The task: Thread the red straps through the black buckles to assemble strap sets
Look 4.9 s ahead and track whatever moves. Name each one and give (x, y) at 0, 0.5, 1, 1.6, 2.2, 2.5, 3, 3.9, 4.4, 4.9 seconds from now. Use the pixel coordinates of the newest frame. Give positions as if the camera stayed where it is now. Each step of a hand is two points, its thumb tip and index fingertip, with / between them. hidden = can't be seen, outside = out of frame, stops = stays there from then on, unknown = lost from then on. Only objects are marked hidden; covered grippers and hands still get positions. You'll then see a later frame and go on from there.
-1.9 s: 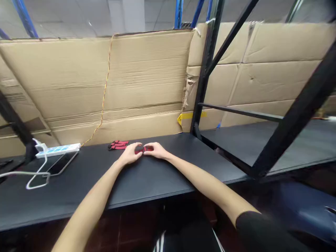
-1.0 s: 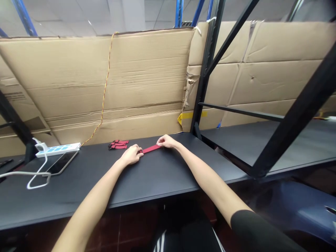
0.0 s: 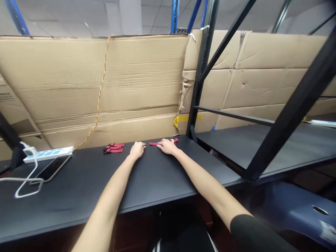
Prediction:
red strap: (114, 151) (114, 152) (138, 157) (138, 160) (136, 156) (132, 159) (137, 158) (156, 154) (164, 148) (166, 145)
red strap: (114, 148) (114, 148) (114, 148) (114, 148) (114, 148) (114, 148) (114, 148) (114, 148) (114, 148) (123, 153)
black buckle: (105, 152) hidden hidden (132, 159) (141, 155) (139, 158) (138, 157) (128, 155) (142, 148) (145, 149)
black buckle: hidden hidden (103, 151) (103, 151) (103, 151) (103, 151) (103, 151) (103, 151) (103, 151) (113, 154)
left hand: (146, 147)/(147, 147) (109, 153)/(112, 152) (135, 160)/(133, 158) (135, 164)/(135, 160) (133, 159)/(135, 157) (129, 151)/(127, 156) (140, 161)/(141, 156) (131, 158)/(131, 154) (146, 151)/(146, 150) (118, 148)/(120, 145)
right hand: (157, 145)/(156, 145) (155, 144)/(157, 145) (140, 160)/(139, 154) (137, 164)/(137, 161) (139, 161)/(137, 158) (140, 163)/(137, 159) (140, 161)/(137, 158) (166, 151)/(165, 150) (158, 150)/(161, 148) (159, 145)/(162, 144)

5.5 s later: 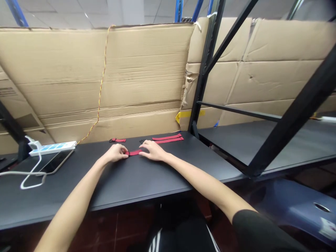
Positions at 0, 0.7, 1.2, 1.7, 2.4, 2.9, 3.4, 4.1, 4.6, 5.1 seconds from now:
red strap: (134, 153) (135, 153) (137, 154) (146, 154) (169, 145) stops
red strap: (119, 140) (119, 140) (119, 140) (119, 140) (119, 140) (121, 140) (135, 152) (140, 156) (135, 152) (138, 152)
black buckle: (127, 153) (139, 154) (137, 153) (133, 154) (144, 148) (147, 149) hidden hidden hidden hidden
black buckle: (112, 140) (112, 140) (112, 140) (112, 140) (112, 140) (120, 146) (128, 152) (136, 155) (135, 155) (140, 152)
left hand: (127, 157)/(127, 154) (135, 158)/(135, 155) (138, 157)/(138, 149) (137, 158)/(135, 156) (150, 153)/(147, 148) (124, 143)/(123, 139) (130, 156)/(131, 154) (134, 158)/(138, 155) (134, 152)/(134, 150) (136, 154)/(134, 157)
right hand: (140, 154)/(140, 149) (138, 159)/(138, 156) (141, 157)/(138, 155) (153, 153)/(152, 154) (180, 144)/(178, 144) (171, 136)/(172, 137) (142, 152)/(142, 150) (139, 162)/(139, 160) (140, 153)/(141, 155) (137, 158)/(135, 153)

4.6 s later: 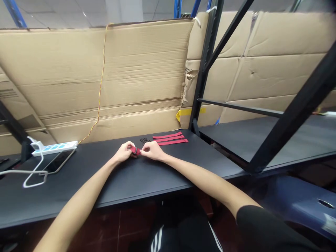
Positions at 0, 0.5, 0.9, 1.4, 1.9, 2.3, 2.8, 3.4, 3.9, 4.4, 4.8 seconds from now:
red strap: (135, 150) (138, 150) (135, 155) (140, 156) (141, 157) (145, 158) (169, 149) (168, 147) (174, 147) stops
black buckle: (136, 153) (141, 150) (139, 153) (138, 155) (138, 156) (139, 157) (134, 152) (152, 148) hidden hidden hidden
left hand: (134, 151)/(135, 148) (136, 153)/(134, 156) (134, 148)/(133, 142) (143, 160)/(142, 156) (145, 160)/(145, 156) (142, 160)/(143, 159) (139, 156)/(140, 152) (157, 150)/(157, 149) (133, 149)/(132, 147) unknown
right hand: (141, 152)/(141, 153) (137, 157)/(136, 152) (139, 159)/(136, 150) (144, 159)/(141, 156) (146, 157)/(145, 158) (149, 157)/(149, 158) (180, 147)/(181, 146) (162, 151)/(165, 149) (141, 151)/(140, 148) (134, 163)/(132, 151) (133, 163)/(132, 152)

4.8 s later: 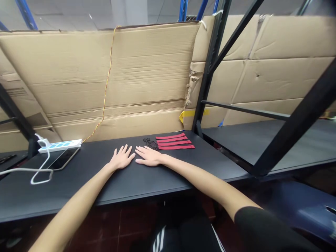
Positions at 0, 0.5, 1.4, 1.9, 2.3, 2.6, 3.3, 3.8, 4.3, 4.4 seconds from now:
red strap: (176, 148) (176, 148) (178, 147) (149, 155) (149, 155) (158, 156) (156, 156) (133, 154) (131, 157) (126, 157)

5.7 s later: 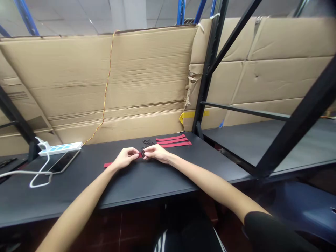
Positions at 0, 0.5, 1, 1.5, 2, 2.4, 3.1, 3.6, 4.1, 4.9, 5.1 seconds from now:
red strap: (124, 160) (133, 161) (141, 155) (141, 153) (141, 153) (137, 152) (137, 152) (148, 162) (145, 166) (159, 160) (159, 159)
black buckle: (143, 153) (142, 154) (142, 153) (141, 152) (142, 151) (142, 150) (143, 150) (155, 160) hidden hidden hidden
left hand: (140, 155)/(139, 156) (141, 154)/(142, 153) (142, 155)/(141, 154) (142, 153)/(140, 151) (142, 153)/(142, 153) (143, 156)/(143, 149) (144, 156)/(143, 148) (143, 160)/(143, 162) (142, 159)/(143, 157) (137, 151)/(135, 151) (138, 154)/(135, 153)
right hand: (145, 156)/(142, 153) (145, 157)/(142, 153) (144, 155)/(143, 152) (142, 154)/(140, 152) (143, 155)/(141, 152) (144, 153)/(144, 150) (144, 153)/(144, 148) (157, 155)/(154, 156) (143, 162)/(141, 160) (145, 164)/(148, 162) (144, 159)/(148, 159)

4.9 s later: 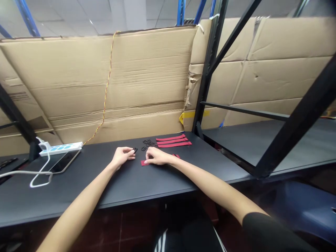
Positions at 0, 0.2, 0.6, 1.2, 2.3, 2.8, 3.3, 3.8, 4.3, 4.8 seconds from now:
red strap: (159, 160) (159, 158) (144, 156) (146, 158) (143, 153) (146, 155) (141, 153) (142, 154) (140, 153) (144, 153)
black buckle: (135, 150) (137, 151) (140, 155) (141, 154) (142, 152) (142, 151) (142, 151) (139, 152) (136, 153) (134, 155)
left hand: (137, 151)/(135, 151) (138, 154)/(135, 153) (140, 157)/(137, 156) (143, 157)/(140, 157) (139, 151)/(138, 148) (144, 155)/(142, 155) (142, 152)/(140, 152) (143, 153)/(139, 153) (146, 158)/(145, 150) (140, 157)/(140, 152)
right hand: (145, 164)/(148, 162) (144, 159)/(148, 159) (142, 156)/(146, 156) (142, 155)/(145, 156) (145, 156)/(143, 149) (141, 163)/(140, 155) (143, 154)/(140, 149) (145, 155)/(142, 152) (144, 155)/(142, 152) (150, 151)/(149, 151)

